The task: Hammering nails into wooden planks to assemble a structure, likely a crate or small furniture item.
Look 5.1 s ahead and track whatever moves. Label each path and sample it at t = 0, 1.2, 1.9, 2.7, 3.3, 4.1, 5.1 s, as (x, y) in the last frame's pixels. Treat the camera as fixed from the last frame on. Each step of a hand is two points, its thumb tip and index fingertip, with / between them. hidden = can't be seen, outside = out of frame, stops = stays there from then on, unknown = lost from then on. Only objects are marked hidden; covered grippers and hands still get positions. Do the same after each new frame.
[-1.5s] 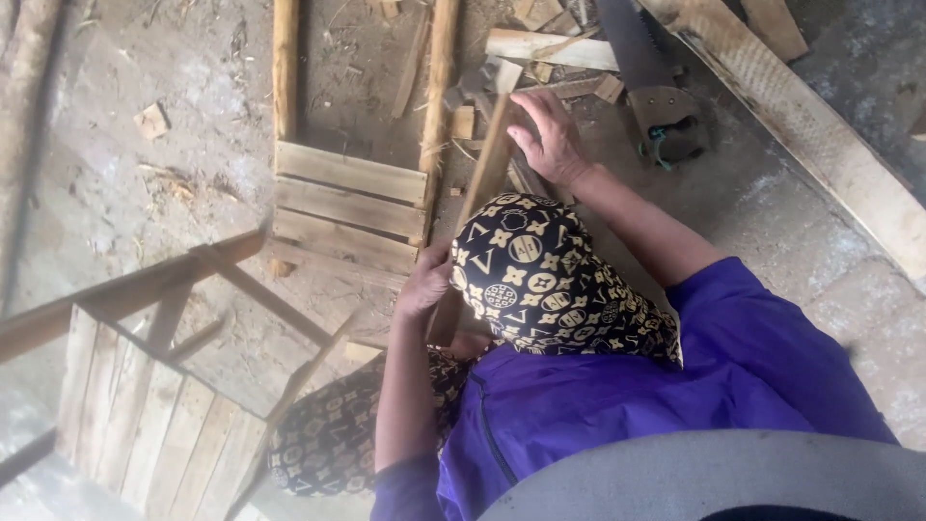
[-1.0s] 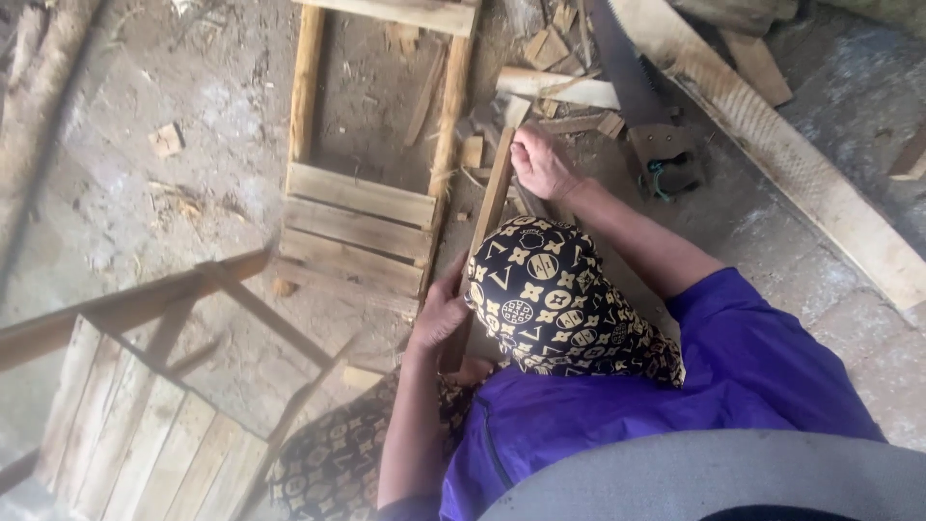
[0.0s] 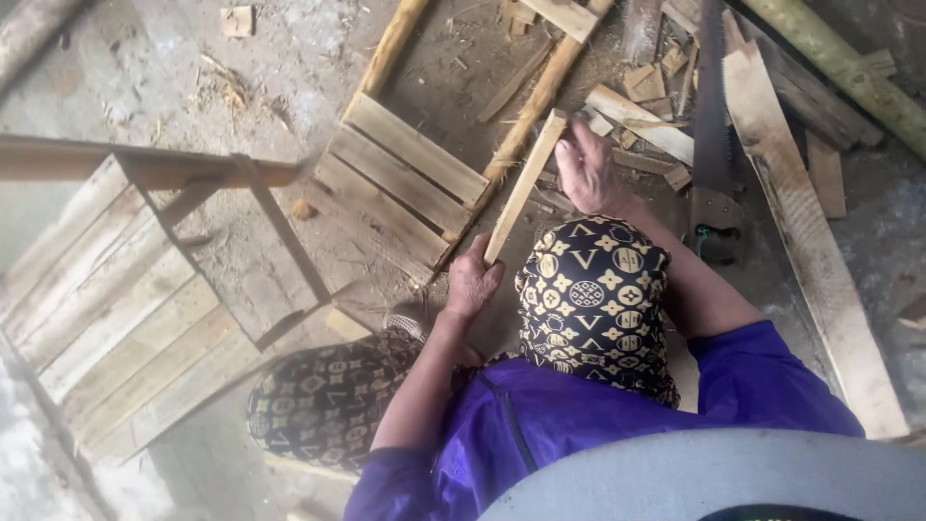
wooden plank with a dark knot: (518, 200) (475, 258) (407, 239) (386, 244) (380, 232) (413, 216) (389, 192)
left hand: (502, 263)/(503, 234) (498, 222)/(503, 214) (331, 215)/(387, 172) (337, 211)/(374, 200) (338, 211)/(375, 193) (389, 219)/(393, 184) (365, 258)/(314, 206)
right hand: (557, 138)/(551, 141) (501, 349)/(496, 353) (491, 315)/(494, 311) (472, 302)/(473, 283) (481, 310)/(477, 280) (485, 310)/(480, 298) (374, 175)/(424, 175)

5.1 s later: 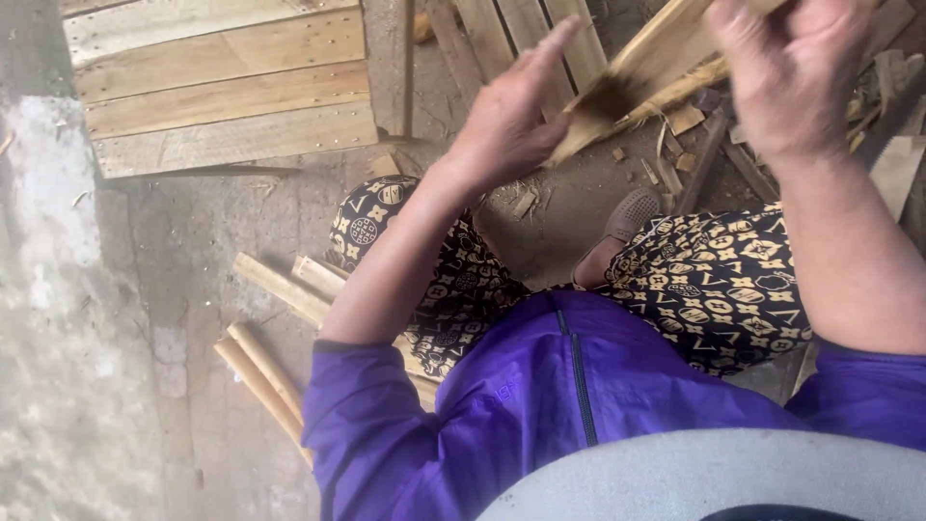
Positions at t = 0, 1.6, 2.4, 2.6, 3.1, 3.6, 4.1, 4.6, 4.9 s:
wooden plank with a dark knot: (680, 51) hidden (703, 55) (704, 53) (742, 61) (768, 66) (738, 95) (748, 103) (715, 109)
left hand: (587, 110)/(579, 19) (517, 119)/(518, 87) (559, 104)/(559, 95) (555, 103)/(558, 101) (571, 114)/(568, 103) (549, 111)/(544, 80) (552, 115)/(548, 88) (538, 107)/(528, 83) (531, 101)/(519, 78)

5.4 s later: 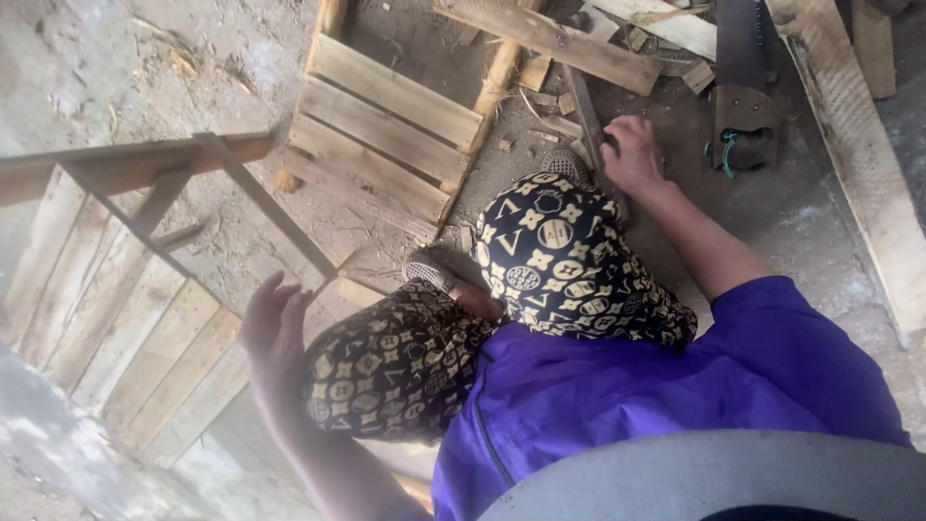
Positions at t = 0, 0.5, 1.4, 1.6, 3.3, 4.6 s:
wooden plank with a dark knot: (547, 36) (547, 36) (537, 37) (527, 35) (448, 105) (448, 105)
plain pale wooden plank: hidden hidden hidden hidden (350, 438) (188, 403)
left hand: (297, 292)/(279, 276) (267, 329)/(257, 316) (265, 370)/(250, 362) (270, 357)/(256, 350) (402, 408)/(408, 420) (288, 383)/(262, 373)
right hand: (611, 138)/(610, 128) (578, 133)/(592, 104) (582, 63)/(599, 32) (570, 80)/(595, 48) (413, 85)/(392, 81) (169, 361)/(185, 353)

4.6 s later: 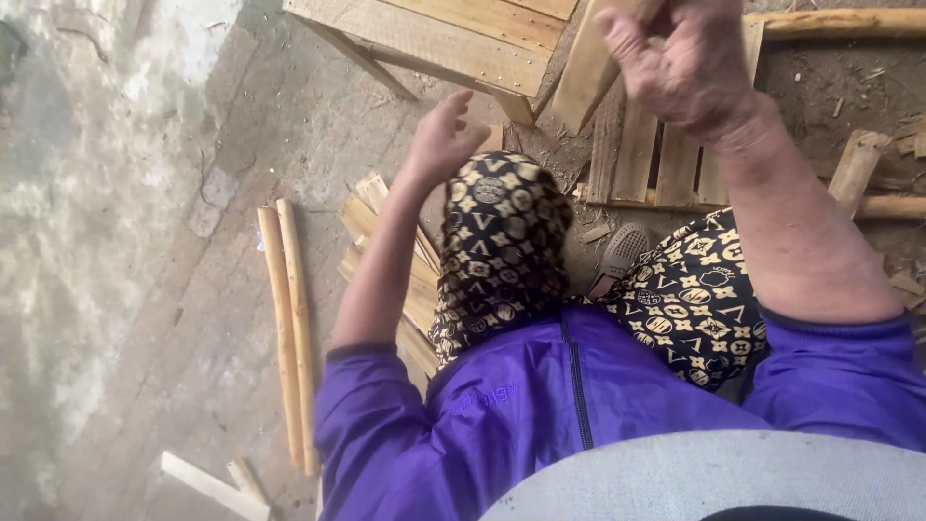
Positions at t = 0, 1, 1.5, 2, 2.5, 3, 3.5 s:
plain pale wooden plank: (600, 51) (488, 13) (427, 77) (414, 108) (452, 100) (547, 56) (512, 65)
left hand: (490, 129)/(473, 94) (521, 103)/(500, 82) (496, 100)/(511, 85) (525, 113)/(519, 120) (516, 114)/(508, 135) (489, 115)/(477, 73) (518, 102)/(501, 86)
right hand: (602, 6)/(623, 23) (472, 86)/(494, 82) (470, 102)/(472, 74) (580, 96)/(580, 106) (516, 118)/(510, 110) (511, 112)/(535, 89) (546, 81)/(506, 86)

